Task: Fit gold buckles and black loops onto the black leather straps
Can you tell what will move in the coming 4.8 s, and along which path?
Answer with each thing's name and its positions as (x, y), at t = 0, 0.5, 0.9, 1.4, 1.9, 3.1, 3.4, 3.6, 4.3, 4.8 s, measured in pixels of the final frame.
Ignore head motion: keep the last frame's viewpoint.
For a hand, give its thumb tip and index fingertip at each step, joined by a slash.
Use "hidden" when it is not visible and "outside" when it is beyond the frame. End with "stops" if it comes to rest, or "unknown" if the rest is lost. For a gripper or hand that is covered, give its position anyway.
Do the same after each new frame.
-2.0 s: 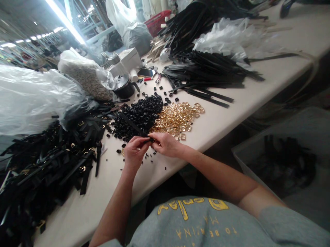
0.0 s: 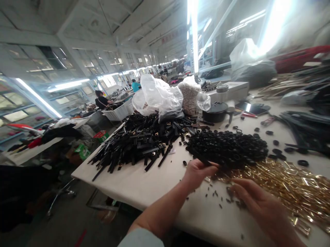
black leather strap: outside outside outside outside outside (301, 208) (303, 210) (320, 219) (317, 215) (318, 219)
right hand: (235, 186)/(233, 183) (237, 185)/(233, 186) outside outside outside (257, 195)/(252, 187) (260, 196)/(257, 196) (262, 198)/(260, 200) (267, 198)/(264, 194) (259, 194)/(257, 193)

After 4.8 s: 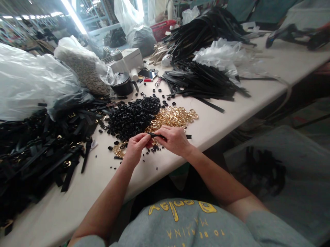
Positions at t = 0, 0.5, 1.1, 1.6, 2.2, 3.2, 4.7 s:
black leather strap: (162, 137) (172, 131) (170, 131) (153, 140) (155, 144) (153, 142) (156, 137)
left hand: (151, 135)/(152, 139) (121, 130)/(121, 131) (150, 146)/(147, 147) (146, 142)/(143, 137) (155, 148)/(155, 144) (143, 142)/(143, 139) (120, 152)/(118, 151)
right hand: (155, 137)/(155, 136) (165, 130)/(165, 133) (164, 130)/(165, 132) (155, 142)/(157, 144) (154, 137)/(150, 133) (156, 142)/(161, 145) (158, 138)/(161, 142)

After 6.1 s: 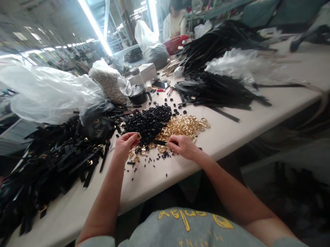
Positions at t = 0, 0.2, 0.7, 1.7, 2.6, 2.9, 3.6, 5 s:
black leather strap: (164, 143) (169, 141) (164, 136) (171, 132) (173, 132) (175, 133) (174, 131) (168, 143)
gold buckle: (138, 137) (148, 132) (158, 137) (162, 136) (165, 137) (167, 138) (160, 136) (164, 139)
left hand: (138, 135)/(137, 135) (147, 130)/(146, 130) (159, 134)/(156, 134) (160, 134)/(159, 134) (165, 138)/(165, 146) (166, 138)/(166, 144) (160, 135)/(159, 136) (165, 140)/(163, 136)
right hand: (167, 144)/(171, 148) (169, 142)/(172, 146) (164, 139)/(166, 139) (166, 138)/(167, 137) (168, 138)/(170, 141) (169, 138)/(170, 141) (174, 130)/(175, 140) (165, 145)/(168, 151)

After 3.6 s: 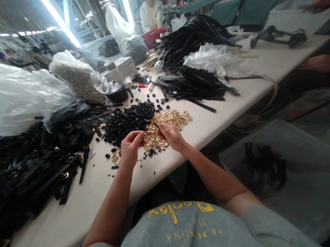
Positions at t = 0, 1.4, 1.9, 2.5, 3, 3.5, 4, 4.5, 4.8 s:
black leather strap: (157, 127) (152, 140) (151, 142) (152, 143) (146, 138) (148, 137) (151, 138) stops
gold buckle: (144, 134) (148, 137) (148, 140) (148, 141) (149, 140) (151, 137) (145, 135) (150, 136) (148, 136)
left hand: (143, 134)/(143, 134) (149, 138)/(147, 134) (148, 139)/(144, 139) (149, 140)/(145, 139) (150, 139)/(146, 140) (152, 141)/(149, 137) (144, 136)/(141, 135) (151, 138)/(146, 136) (148, 136)/(145, 136)
right hand: (157, 127)/(159, 137) (149, 143)/(154, 148) (149, 144)/(154, 150) (155, 148)/(156, 153) (148, 143)/(156, 148) (150, 137)/(157, 147) (153, 142)/(156, 146) (153, 140)/(155, 144) (152, 139)/(153, 142)

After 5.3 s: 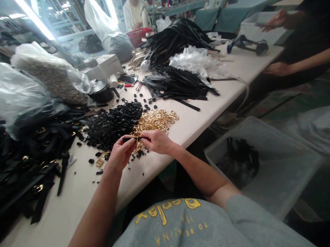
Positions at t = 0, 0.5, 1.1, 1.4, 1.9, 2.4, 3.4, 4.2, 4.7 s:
gold buckle: (137, 138) (138, 140) (137, 140) (137, 140) (132, 137) (142, 142) (140, 140) (138, 138) (137, 137)
left hand: (135, 140)/(132, 138) (136, 141)/(133, 140) (136, 141)/(133, 139) (138, 141)/(133, 139) (127, 136)/(134, 137) (142, 145)/(141, 140) (138, 143)/(139, 137) (137, 139)/(137, 135) (137, 139)/(136, 133)
right hand: (141, 140)/(142, 143) (141, 143)/(141, 146) (140, 143)/(141, 146) (141, 143)/(142, 145) (142, 138)/(145, 141) (144, 144)/(145, 147) (147, 139)/(149, 142) (140, 142)/(139, 136) (140, 139)/(140, 138)

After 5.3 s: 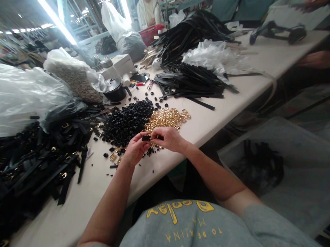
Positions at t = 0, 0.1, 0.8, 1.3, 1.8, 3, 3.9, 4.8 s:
black leather strap: (152, 138) (152, 138) (150, 138) (148, 137) (149, 136) (155, 121) (157, 121) (154, 122)
left hand: (148, 138)/(148, 134) (148, 138)/(149, 134) (149, 138)/(150, 135) (149, 138)/(147, 132) (149, 136)/(147, 139) (153, 135)/(152, 138) (155, 136)/(154, 140) (152, 135)/(150, 137)
right hand: (152, 140)/(153, 141) (153, 140)/(154, 140) (152, 141)/(154, 138) (155, 136)/(154, 137) (150, 126)/(149, 127) (151, 136)/(152, 136) (152, 134)/(152, 136) (154, 136)/(153, 138)

